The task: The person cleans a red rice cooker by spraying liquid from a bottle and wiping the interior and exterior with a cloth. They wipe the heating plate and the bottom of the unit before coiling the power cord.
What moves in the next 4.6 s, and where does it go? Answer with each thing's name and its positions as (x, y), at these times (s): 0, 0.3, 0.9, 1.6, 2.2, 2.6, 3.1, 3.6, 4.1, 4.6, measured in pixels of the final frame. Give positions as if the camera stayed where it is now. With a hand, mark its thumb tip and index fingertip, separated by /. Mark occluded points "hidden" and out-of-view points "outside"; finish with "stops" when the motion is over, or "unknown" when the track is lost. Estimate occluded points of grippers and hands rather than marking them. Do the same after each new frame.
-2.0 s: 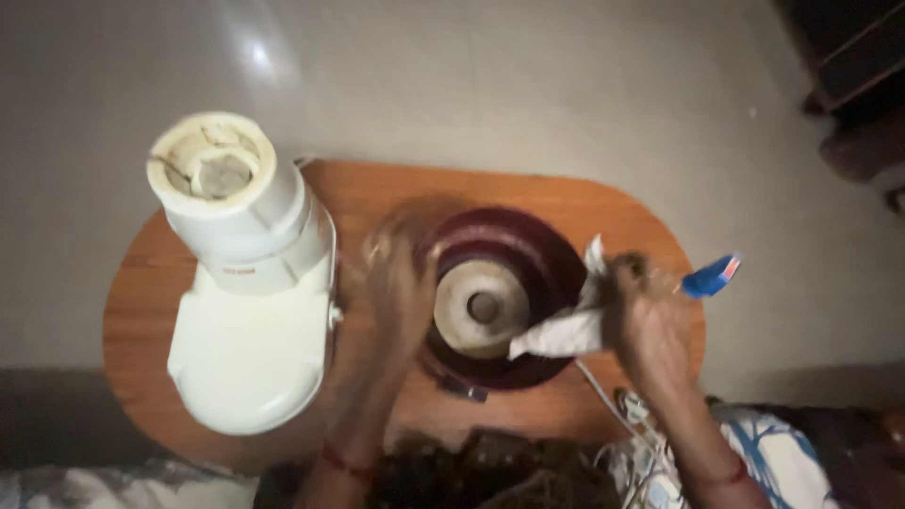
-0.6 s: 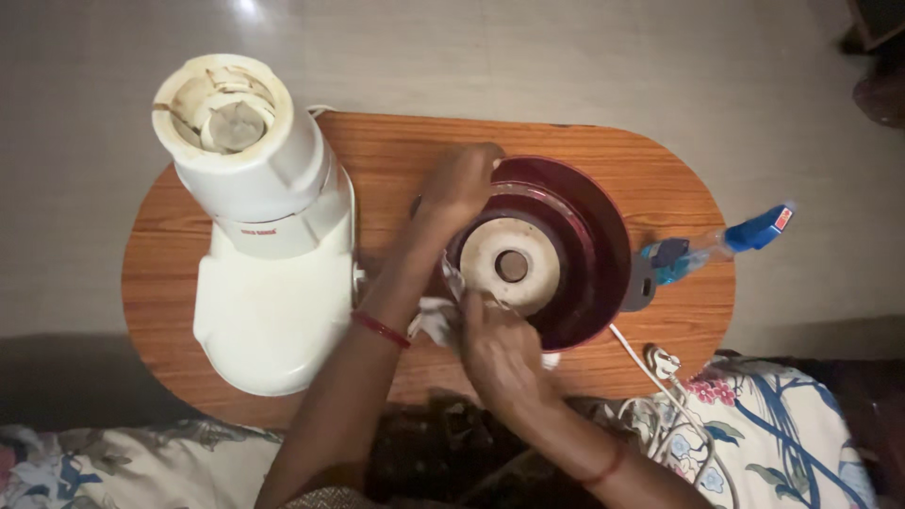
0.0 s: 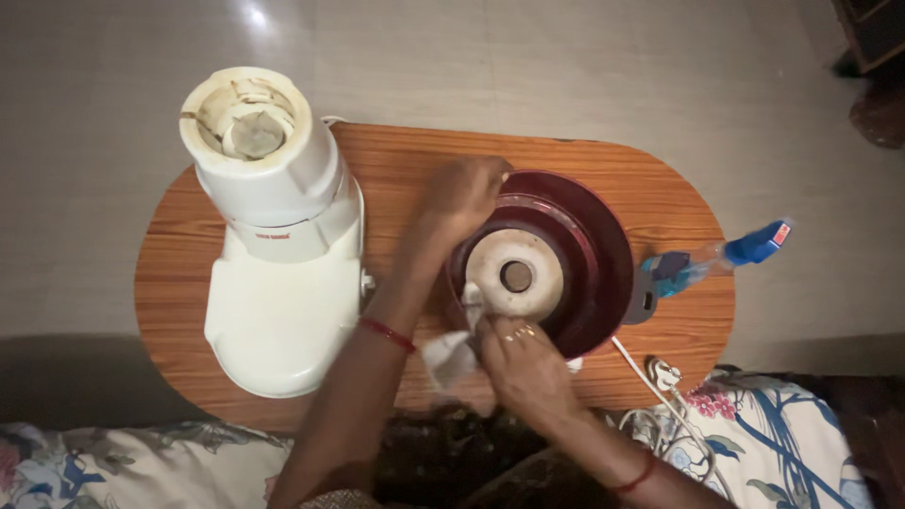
red rice cooker: (539, 267) (538, 270) (545, 275) (538, 277) (535, 281) (540, 286) (537, 286) (540, 287) (545, 276) (550, 282)
white cloth: (461, 348) (539, 394) (471, 351) (447, 331) (534, 227) (523, 202) (572, 200) (471, 278) (476, 258) (466, 318)
left hand: (502, 173)/(507, 172) (501, 178)/(509, 172) (493, 184)/(505, 177) (497, 187)/(511, 181) (486, 167)/(479, 155) (539, 208)/(525, 151) (562, 198)/(575, 184) (484, 221)/(462, 208) (482, 199)/(481, 187) (465, 274)/(453, 245)
right hand: (489, 354)/(485, 319) (558, 383)/(541, 347) (484, 344)/(497, 324) (473, 338)/(477, 319) (571, 188)/(575, 180) (589, 168)/(567, 172) (587, 206)/(590, 198) (590, 205)/(592, 203) (603, 207)/(607, 205) (610, 208)/(613, 203)

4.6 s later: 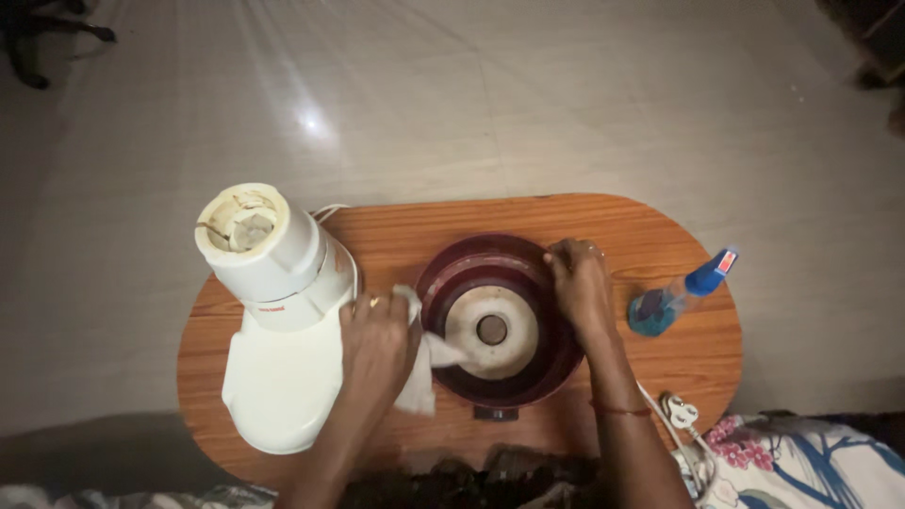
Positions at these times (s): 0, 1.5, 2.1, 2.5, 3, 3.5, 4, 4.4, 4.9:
white cloth: (420, 361) (316, 379) (334, 362) (323, 377) (316, 387) (317, 384) (331, 392) (350, 410) (446, 406)
blue spray bottle: (676, 296) (610, 292) (683, 366) (607, 366) (608, 396) (660, 408) (683, 303) (679, 292) (679, 292)
left hand: (417, 321)/(404, 296) (303, 348)/(303, 344) (322, 334)/(319, 327) (310, 347)/(307, 339) (304, 356)/(299, 347) (300, 356)/(298, 348) (310, 358)/(317, 351) (322, 385)/(335, 364) (420, 404)/(416, 375)
right hand: (552, 247)/(557, 243) (576, 329)/(551, 276) (641, 403)/(627, 345) (586, 395)/(553, 352) (579, 430)/(554, 393) (616, 414)/(610, 363) (686, 281)/(709, 269) (711, 315)/(777, 296) (493, 389)/(504, 363)

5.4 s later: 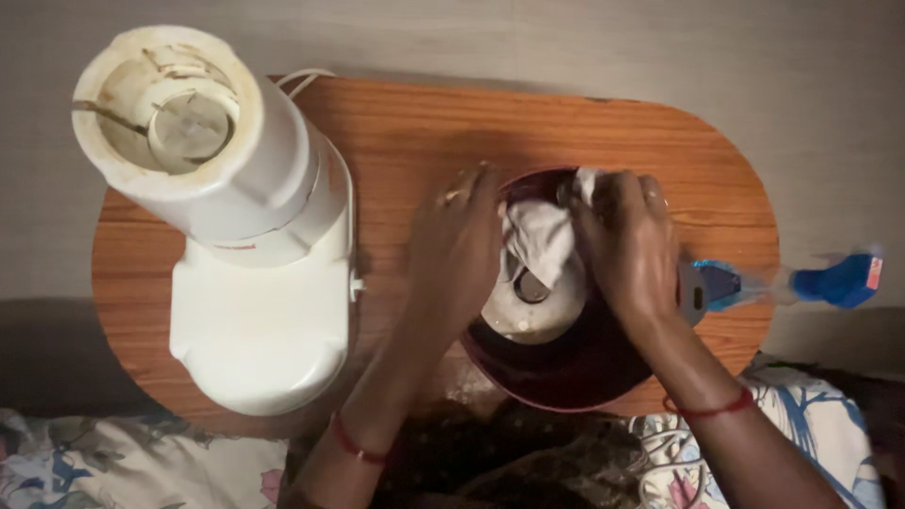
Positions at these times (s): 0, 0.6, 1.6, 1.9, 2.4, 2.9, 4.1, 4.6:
red rice cooker: (563, 290) (567, 275) stops
white cloth: (543, 238) (508, 254) (491, 307) (492, 249) (511, 335) (504, 242) (502, 295) (524, 235)
left hand: (496, 212)/(493, 166) (488, 205)/(509, 162) (492, 175)/(495, 168) (489, 171)/(508, 179) (494, 170)/(506, 185) (493, 185)/(499, 182) (509, 190)/(508, 169) (491, 203)/(513, 162)
right hand: (581, 204)/(607, 192) (526, 233)/(509, 204) (495, 299)/(469, 278) (514, 209)/(521, 194) (474, 291)/(460, 261) (546, 205)/(547, 179) (502, 266)/(497, 259) (566, 227)/(570, 226)

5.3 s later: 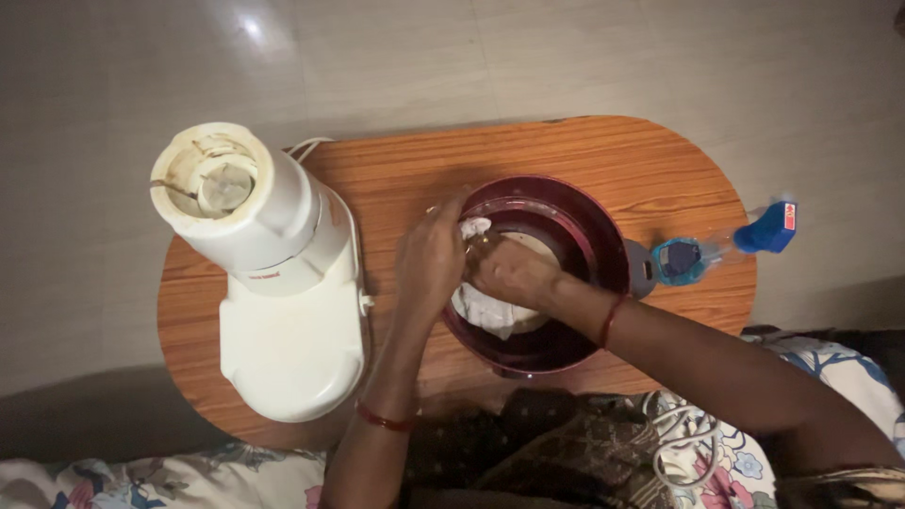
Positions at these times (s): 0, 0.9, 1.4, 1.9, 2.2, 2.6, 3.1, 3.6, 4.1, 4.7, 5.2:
white cloth: (485, 304) (540, 230) (519, 243) (531, 246) (510, 249) (523, 253) (524, 302) (481, 282) (481, 314) (477, 307) (480, 318)
left hand: (451, 222)/(461, 188) (450, 229)/(462, 189) (446, 226)/(461, 187) (446, 230)/(459, 191) (442, 231)/(458, 187) (454, 231)/(475, 193) (448, 233)/(480, 186) (462, 238)/(481, 185) (453, 236)/(480, 189) (452, 216)/(468, 175) (449, 225)/(467, 188)
right hand: (489, 272)/(480, 263) (498, 273)/(469, 251) (555, 279)/(557, 271) (493, 277)/(490, 272) (536, 300)/(524, 252) (558, 298)/(543, 274) (478, 334)/(476, 319) (483, 313)/(479, 306) (461, 285)/(458, 273) (466, 294)/(468, 285) (463, 303)/(453, 289)

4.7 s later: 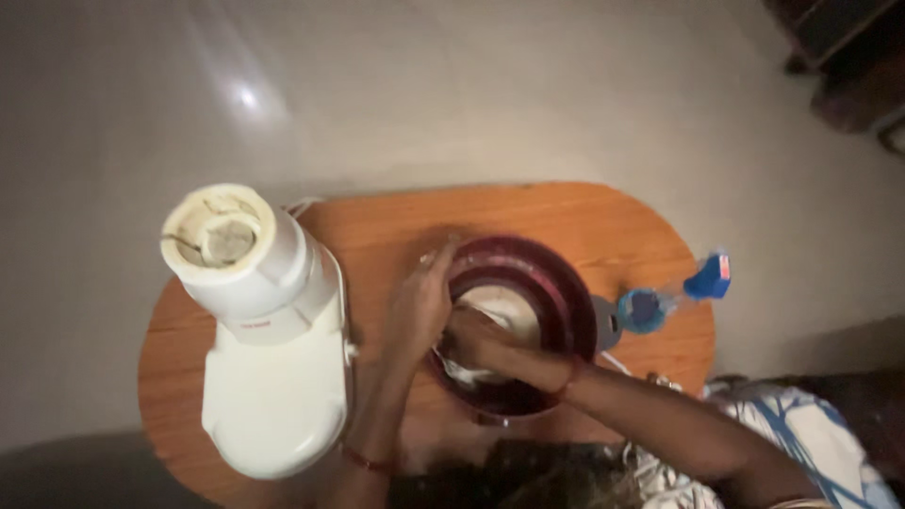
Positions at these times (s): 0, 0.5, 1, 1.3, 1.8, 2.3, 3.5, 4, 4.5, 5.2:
red rice cooker: (512, 327) (505, 339) (504, 340) (502, 339) (502, 339) (504, 336) (504, 325) (504, 322) (502, 317) (495, 313)
white cloth: (461, 362) (464, 372) (465, 351) (479, 360) (507, 270) (444, 289) (426, 302) (426, 295) (425, 294) (431, 314)
left hand: (438, 274)/(453, 238) (436, 282)/(451, 250) (445, 284)/(449, 248) (478, 296)/(477, 263) (498, 289)/(497, 271) (449, 297)/(452, 286) (424, 312)/(423, 304) (447, 311)/(441, 299) (443, 319)/(434, 303) (454, 343)/(442, 327)
right hand: (450, 349)/(452, 341) (447, 358)/(438, 345) (440, 320)/(434, 305) (472, 343)/(466, 333) (537, 265)/(530, 255) (535, 269)/(527, 262) (543, 256)/(542, 250) (547, 255)/(549, 250) (553, 259)/(553, 250) (555, 259)/(558, 258)

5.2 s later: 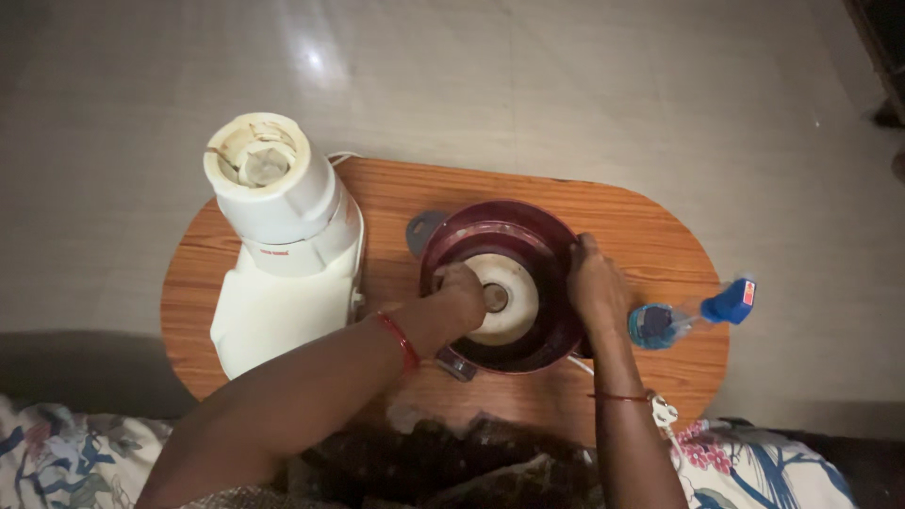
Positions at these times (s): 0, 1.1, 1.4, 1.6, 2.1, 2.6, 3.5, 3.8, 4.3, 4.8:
white cloth: (444, 279) (545, 327) (519, 256) (532, 258) (494, 217) (505, 245) (499, 219) (538, 303) (452, 315) (445, 307)
left hand: (461, 311)/(453, 294) (541, 310)/(541, 300) (534, 237)/(524, 224) (511, 224)/(492, 207) (456, 228)/(461, 215) (452, 228)/(461, 211) (454, 226)/(460, 207) (450, 225)/(459, 209) (456, 213)/(457, 213) (448, 201)/(450, 201)
right hand: (576, 244)/(580, 245) (575, 245)/(581, 226) (528, 277)/(540, 233) (550, 246)/(548, 212) (495, 250)/(483, 235) (519, 263)/(498, 240) (512, 250)/(498, 237) (546, 311)/(556, 301) (440, 287)/(438, 268) (440, 274)/(440, 253)

